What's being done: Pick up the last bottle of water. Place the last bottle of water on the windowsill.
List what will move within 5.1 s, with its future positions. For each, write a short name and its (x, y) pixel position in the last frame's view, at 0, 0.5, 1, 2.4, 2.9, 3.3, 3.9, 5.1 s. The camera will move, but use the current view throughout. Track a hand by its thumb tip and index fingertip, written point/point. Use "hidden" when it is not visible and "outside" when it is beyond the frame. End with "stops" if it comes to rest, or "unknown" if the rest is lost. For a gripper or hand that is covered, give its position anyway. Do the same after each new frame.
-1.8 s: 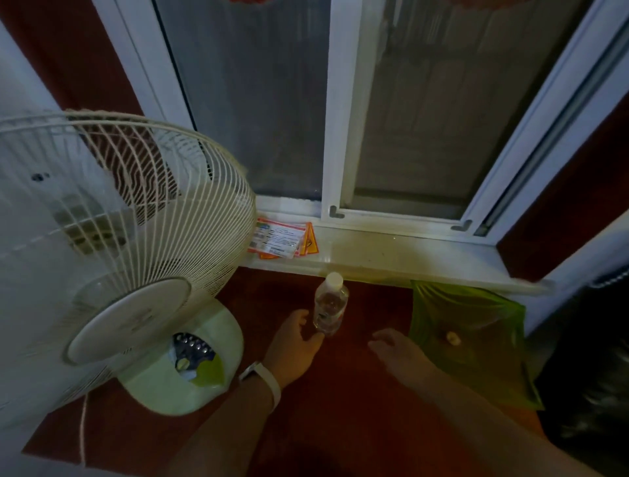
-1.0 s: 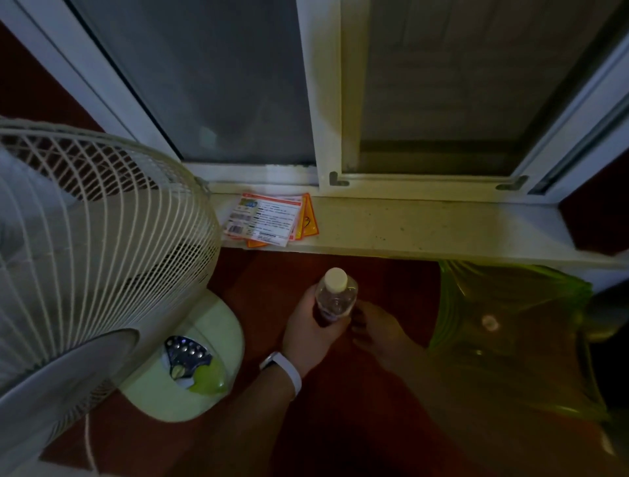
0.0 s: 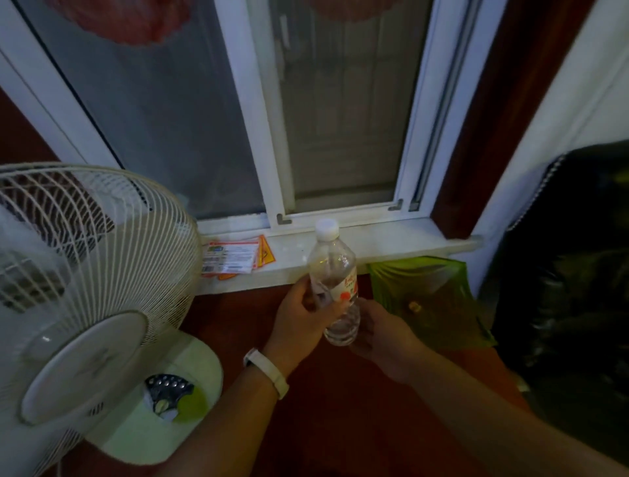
clear water bottle with white cap: (334, 282) (560, 373) hidden hidden hidden hidden hidden hidden
left hand: (345, 303)/(331, 276) (573, 412)/(552, 356) unknown
right hand: (358, 302)/(343, 306) (563, 396)/(528, 392) outside unknown

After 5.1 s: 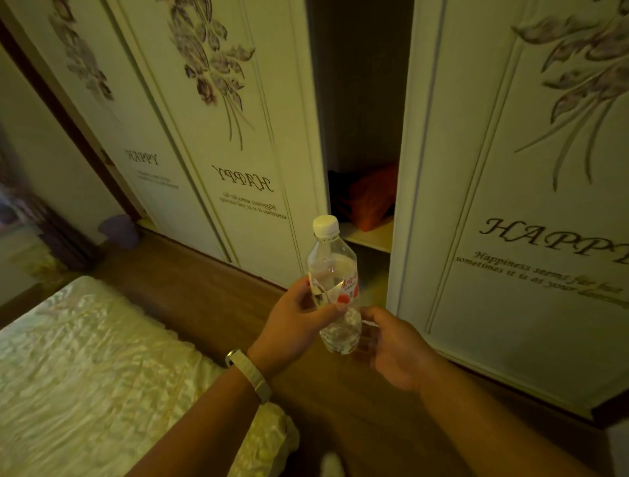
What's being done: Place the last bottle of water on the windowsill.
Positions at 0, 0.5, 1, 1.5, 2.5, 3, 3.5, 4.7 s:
clear water bottle with white cap: (334, 284) (281, 196) (222, 182) (185, 157) (97, 157) (89, 158) (51, 153) outside
left hand: (344, 304)/(337, 276) (286, 203)/(284, 191) (228, 187)/(222, 179) (195, 160)/(185, 156) (105, 159)/(98, 156) (95, 159)/(89, 158) (58, 154)/(49, 153) outside
right hand: (360, 309)/(343, 314) (302, 215)/(295, 221) (241, 196)/(237, 202) (204, 170)/(201, 173) (116, 163)/(114, 169) (104, 164)/(102, 170) (64, 159)/(64, 164) outside

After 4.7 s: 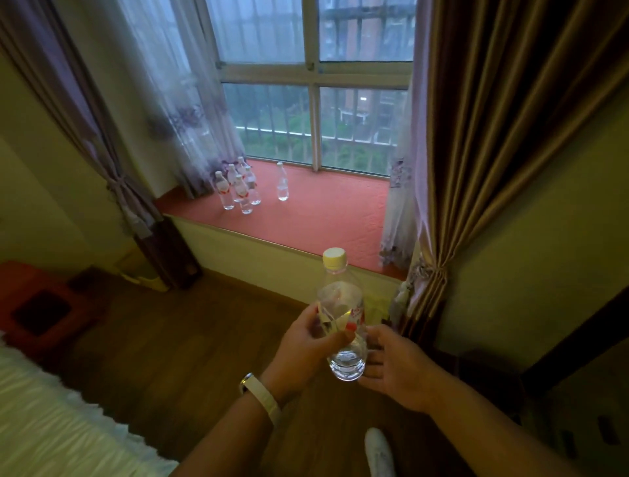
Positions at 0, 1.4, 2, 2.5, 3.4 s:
clear water bottle with white cap: (341, 315) (186, 179) (204, 155) (240, 151) (264, 193)
left hand: (352, 334)/(343, 306) (190, 188)/(188, 177) (206, 161)/(208, 157) (241, 158)/(241, 153) (264, 203)/(264, 197)
right hand: (363, 331)/(352, 339) (205, 196)/(200, 204) (219, 174)/(216, 179) (249, 165)/(245, 167) (270, 202)/(268, 204)

